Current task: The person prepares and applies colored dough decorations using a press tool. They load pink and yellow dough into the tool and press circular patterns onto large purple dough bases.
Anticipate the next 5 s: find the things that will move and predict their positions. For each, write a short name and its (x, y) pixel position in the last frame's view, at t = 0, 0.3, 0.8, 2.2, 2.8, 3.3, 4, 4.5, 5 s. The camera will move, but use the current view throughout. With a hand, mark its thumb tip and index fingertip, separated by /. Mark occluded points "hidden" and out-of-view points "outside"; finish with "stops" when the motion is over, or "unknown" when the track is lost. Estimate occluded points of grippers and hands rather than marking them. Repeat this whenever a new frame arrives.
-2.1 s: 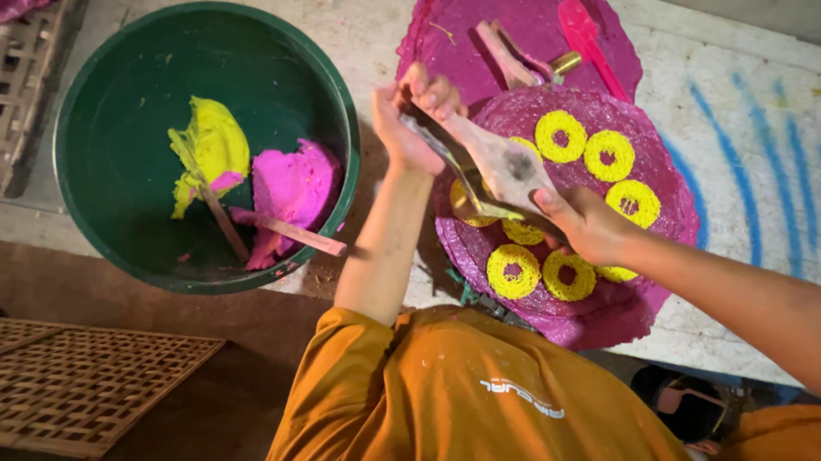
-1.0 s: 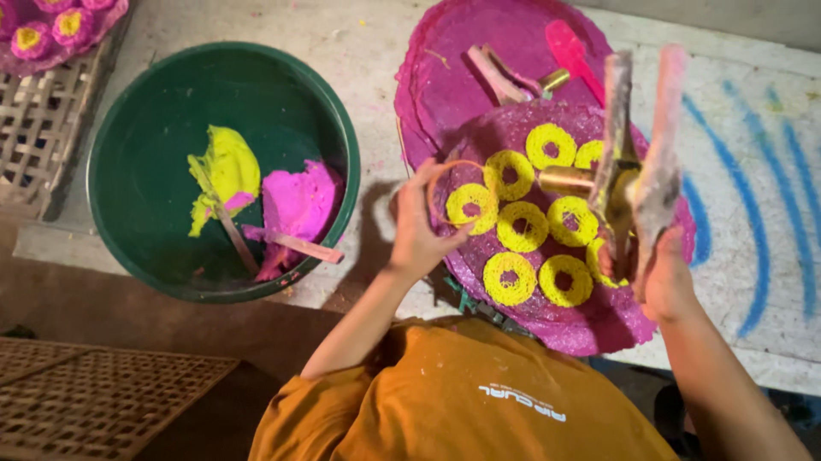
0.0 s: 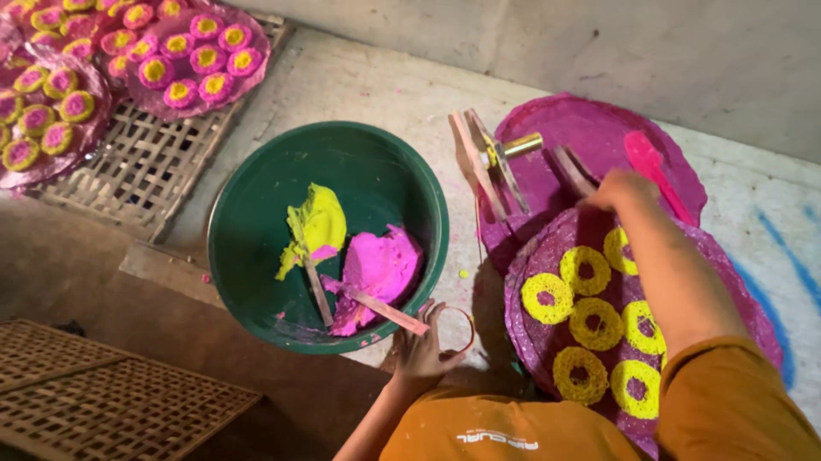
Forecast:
wooden press with pink dough: (580, 175) (607, 154) (763, 178) (631, 283) (641, 277) (641, 249) (650, 240) (716, 239) outside
left hand: (460, 354)/(440, 305) (473, 349)/(469, 318) (537, 312)/(536, 285) (551, 190)/(557, 209) (565, 194)/(568, 211) (567, 162)/(569, 180) (571, 195)/(581, 207) (591, 289)/(595, 239) outside
right hand: (572, 199)/(609, 173) (599, 180)/(636, 150) (709, 197)/(706, 169) (659, 304)/(650, 341) (656, 299)/(650, 308) (651, 270)/(650, 282) (678, 270)/(662, 282) (704, 284)/(692, 266) outside

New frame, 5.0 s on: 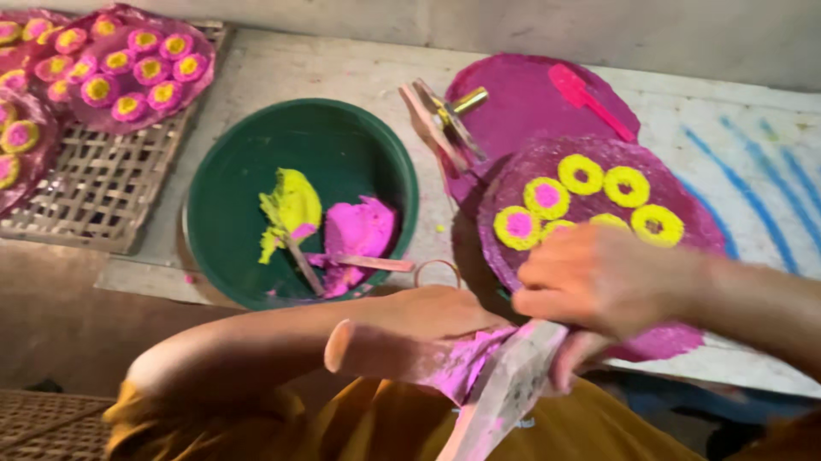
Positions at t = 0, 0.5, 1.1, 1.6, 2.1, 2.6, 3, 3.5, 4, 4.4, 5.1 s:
wooden press with pink dough: (494, 371) (321, 310) (341, 260) (340, 270) (175, 229) (214, 255) (198, 252) (167, 213) (275, 220) (250, 193) (292, 154)
pink-stained wooden stick: (372, 262) hidden hidden hidden (298, 263) (382, 178) (389, 209) (397, 246) (363, 217) (343, 219) (365, 233)
left hand: (474, 393)/(512, 357) (280, 302)/(303, 302) (318, 304)/(330, 298) (323, 315)/(327, 306) (212, 253)/(189, 232) (239, 247)/(220, 230) (223, 254)/(190, 234) (197, 221)/(167, 197) (279, 251)/(266, 195) (267, 217)/(260, 187) (300, 175)/(255, 131)
right hand: (551, 382)/(543, 316) (413, 369)/(428, 341) (364, 286)/(338, 279) (381, 291)/(353, 308) (325, 269)/(321, 249) (318, 219)/(323, 212) (332, 246)/(329, 245) (412, 245)/(397, 236) (349, 225)/(339, 218) (348, 239)/(335, 214) (356, 237)/(342, 206)

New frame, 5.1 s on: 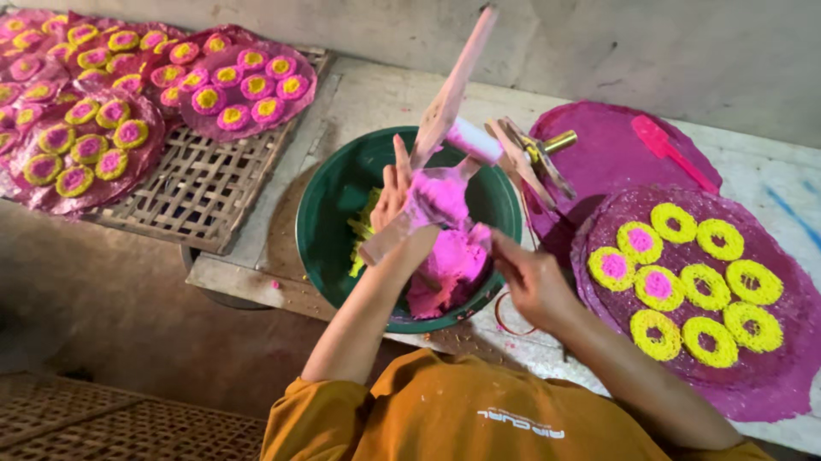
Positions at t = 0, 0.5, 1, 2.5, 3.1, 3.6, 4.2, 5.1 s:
wooden press with pink dough: (436, 173) (443, 221) (427, 221) (454, 213) (681, 364) (799, 311) (725, 292) (774, 302)
pink-stained wooden stick: (503, 256) (560, 233) (563, 237) (508, 272) stops
left hand: (439, 194)/(405, 148) (458, 250)/(457, 205) (440, 254)/(439, 207) (431, 267)/(446, 252) (658, 372)/(654, 358) (775, 339)/(797, 282) (635, 214)/(656, 210) (686, 215)/(712, 208)
right hand: (498, 260)/(489, 228) (492, 251)/(482, 238) (477, 249)/(470, 234) (502, 253)/(542, 187) (768, 408)/(820, 367) outside/(772, 359) (792, 321)/(754, 371) outside/(810, 381)

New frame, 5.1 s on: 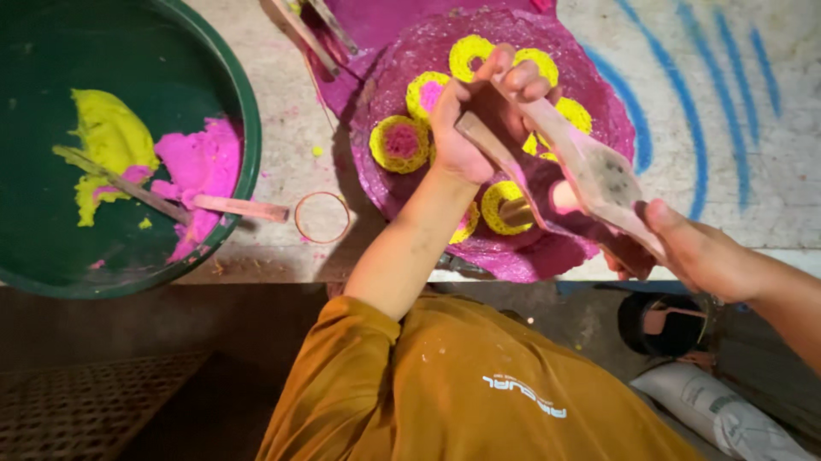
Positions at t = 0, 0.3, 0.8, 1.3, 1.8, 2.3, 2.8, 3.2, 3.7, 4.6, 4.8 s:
wooden press with pink dough: (575, 186) (550, 189) (610, 167) (607, 155) (594, 113) (582, 104) (551, 53) (544, 50) (618, 71) (656, 107) (648, 108)
left hand: (467, 88)/(498, 71) (445, 87)/(471, 90) (516, 50)/(546, 43) (517, 51)/(542, 59) outside outside/(517, 1) outside outside outside outside/(604, 9) (596, 0)/(600, 22)
right hand: (654, 207)/(614, 250) (614, 208)/(593, 256) (680, 191)/(625, 237) (657, 179)/(638, 231) (648, 138)/(611, 184) (619, 130)/(605, 178) (596, 81)/(586, 119) (580, 70)/(575, 117) (662, 88)/(641, 139) (701, 129)/(678, 173) (692, 134)/(673, 154)

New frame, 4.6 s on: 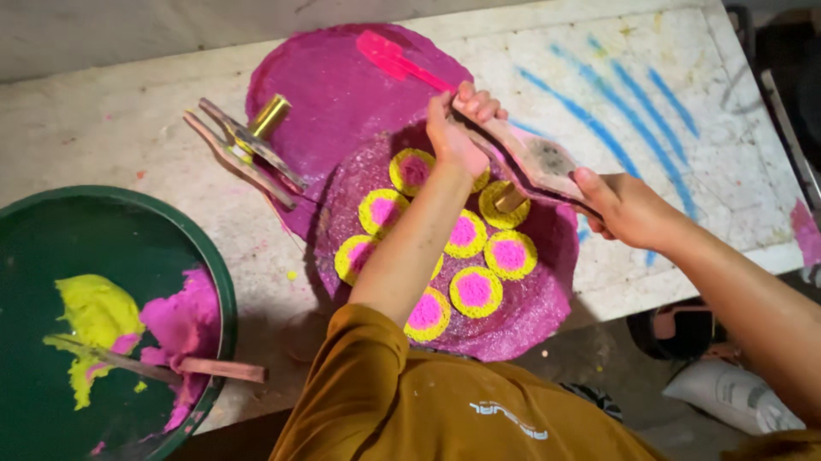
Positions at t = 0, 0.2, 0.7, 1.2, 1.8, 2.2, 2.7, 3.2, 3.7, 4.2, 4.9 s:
wooden press with pink dough: (536, 164) (532, 166) (490, 136) (359, 92) (377, 95) stops
round purple plastic sheet with dough rings: (449, 237) (449, 237) (449, 237) (449, 237) (458, 225) (462, 226) (450, 226) (431, 206) (494, 203) (693, 89) (661, 81)
left hand: (448, 89)/(459, 103) (454, 94)/(464, 109) (381, 51)/(420, 63) (317, 302)/(323, 286) (347, 252)/(342, 237) (357, 226)/(351, 211) (352, 215)/(342, 205) (336, 181)/(329, 177) (422, 183)/(419, 182) (631, 43)/(631, 44) (560, 181)/(557, 165)
right hand: (581, 173)/(584, 209) (572, 182)/(572, 195) (529, 151)/(531, 177) (384, 107)/(410, 85) (535, 160)/(537, 137) (593, 254)/(596, 242) (558, 212)/(566, 212) (556, 190)/(568, 173) (616, 165)/(613, 156) outside (643, 163)/(642, 155)

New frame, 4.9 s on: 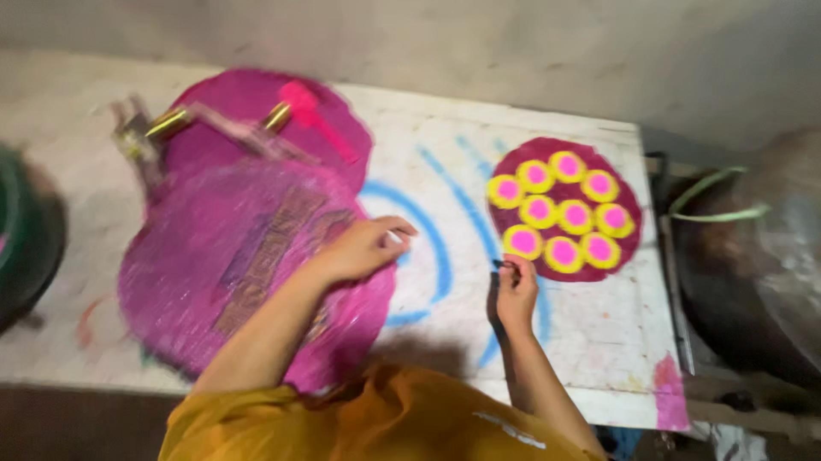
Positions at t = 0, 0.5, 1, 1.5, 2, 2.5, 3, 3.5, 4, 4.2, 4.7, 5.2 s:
wooden press with pink dough: (250, 134) (250, 134) (298, 143) (267, 57) outside outside outside outside outside outside outside outside
thin orange ring mold: (97, 324) (97, 324) (157, 330) (255, 272) (324, 264) stops
pink-stained wooden stick: (40, 304) (40, 304) (40, 304) (40, 304) (40, 304) (40, 304) (40, 304) (40, 304) (40, 304) (40, 304) outside outside
left hand: (400, 248)/(406, 234) (187, 292)/(165, 275) (148, 365)/(140, 348) (166, 313)/(165, 300) outside/(162, 422) outside outside outside outside outside outside outside
right hand: (508, 264)/(509, 255) (349, 201)/(346, 193) (324, 168)/(338, 155) (292, 102)/(315, 91) outside/(179, 404) outside outside outside outside outside outside outside

